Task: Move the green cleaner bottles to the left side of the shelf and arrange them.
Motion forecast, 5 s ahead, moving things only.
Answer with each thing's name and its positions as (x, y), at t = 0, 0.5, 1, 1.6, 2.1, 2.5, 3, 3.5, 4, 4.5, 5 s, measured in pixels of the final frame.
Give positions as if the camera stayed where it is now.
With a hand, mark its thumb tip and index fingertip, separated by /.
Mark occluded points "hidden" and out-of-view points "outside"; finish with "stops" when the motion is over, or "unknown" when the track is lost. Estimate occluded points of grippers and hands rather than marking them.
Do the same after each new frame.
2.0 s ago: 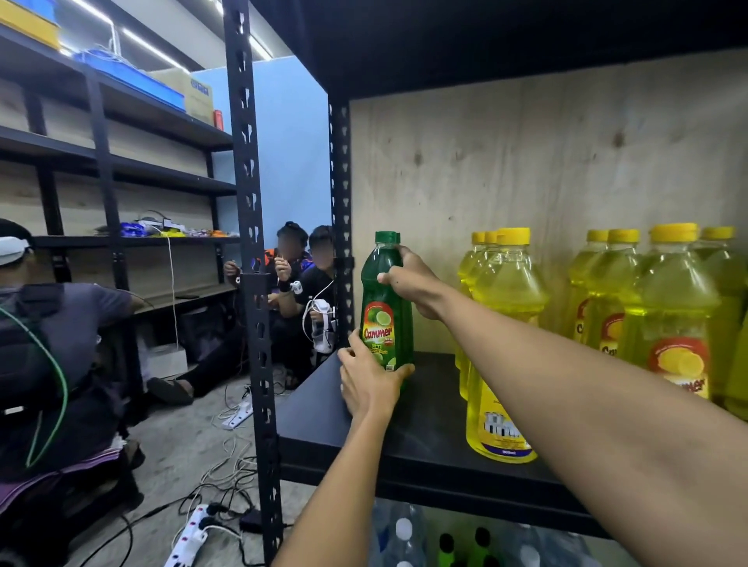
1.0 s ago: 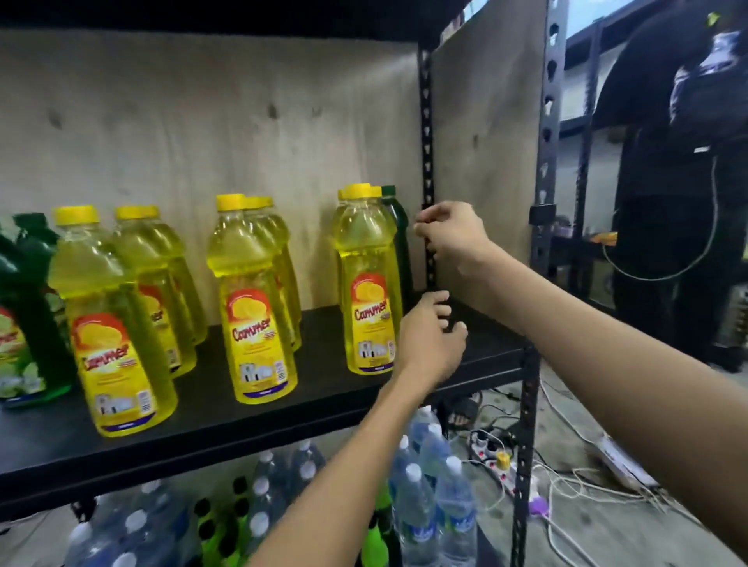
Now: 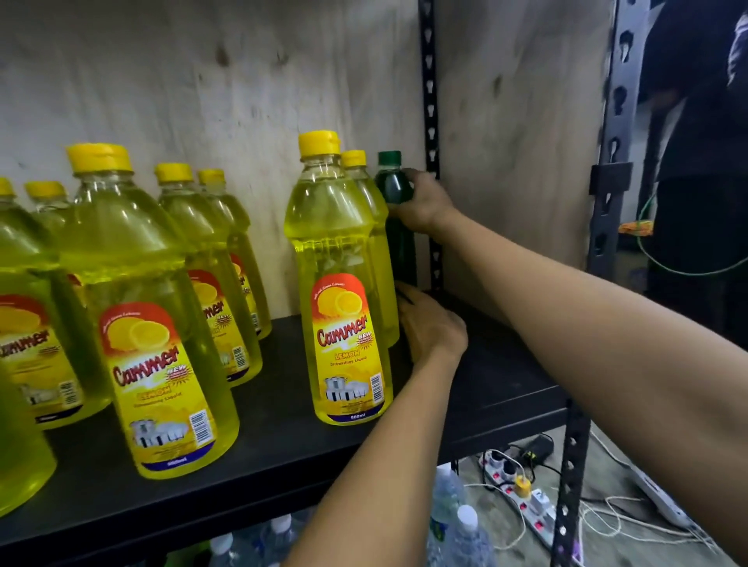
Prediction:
green dish soap bottle: (399, 236) (457, 239) (465, 259) (466, 264) (300, 339) outside outside outside outside stops
left hand: (445, 308)/(388, 282) (493, 312)/(416, 273) (497, 338)/(418, 288) (504, 334)/(437, 293) (341, 482)/(289, 391) outside outside outside outside (309, 414)/(317, 384) (280, 322)/(296, 312)
right hand: (377, 212)/(395, 179) (430, 204)/(473, 161) (463, 209)/(477, 177) (449, 245)/(488, 188) (162, 317)/(280, 184) outside outside outside outside (320, 271)/(319, 265) (393, 285)/(407, 263)

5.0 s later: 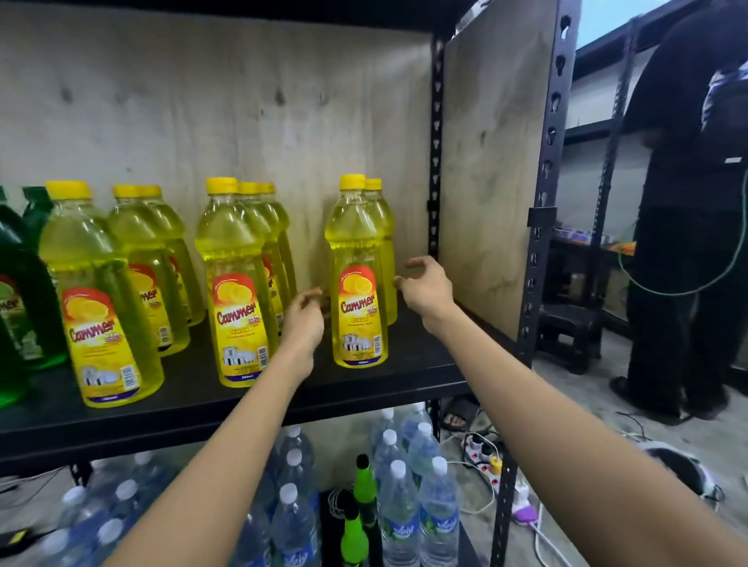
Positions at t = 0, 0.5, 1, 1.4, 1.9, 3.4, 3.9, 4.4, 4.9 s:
yellow dish soap bottle: (385, 253) (384, 253) (337, 255) (338, 257) (337, 258) (330, 258) (331, 257) (328, 254) (325, 252)
left hand: (314, 296)/(325, 291) (341, 302)/(351, 302) (337, 307)/(339, 298) (344, 304)/(345, 297) (346, 286)/(332, 277) (310, 272)/(336, 282) (334, 272)/(344, 277) (324, 280)/(341, 292) (332, 278)/(344, 291)
right hand: (394, 277)/(405, 263) (381, 292)/(394, 271) (382, 297)/(378, 278) (377, 302)/(376, 286) (358, 301)/(359, 290) (349, 308)/(351, 300) (367, 278)/(371, 269) (361, 280)/(356, 275) (349, 284)/(352, 272)

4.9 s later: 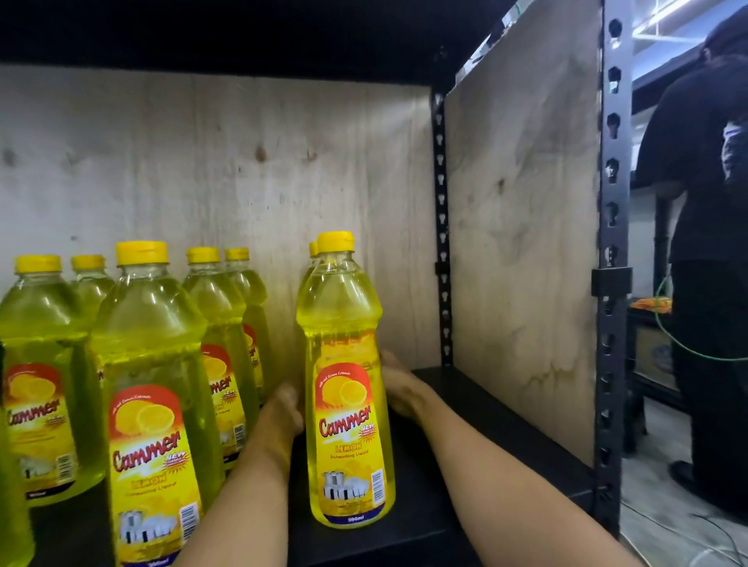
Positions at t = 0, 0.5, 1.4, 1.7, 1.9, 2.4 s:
left hand: (314, 371)/(330, 391) (318, 377)/(331, 397) (311, 363)/(318, 374) (311, 364)/(311, 370) (309, 359)/(312, 370) (314, 347)/(321, 367)
right hand: (340, 372)/(346, 353) (344, 374)/(345, 353) (340, 363)/(353, 355) (353, 369)/(360, 366) (357, 375)/(364, 373) (361, 376)/(361, 380)

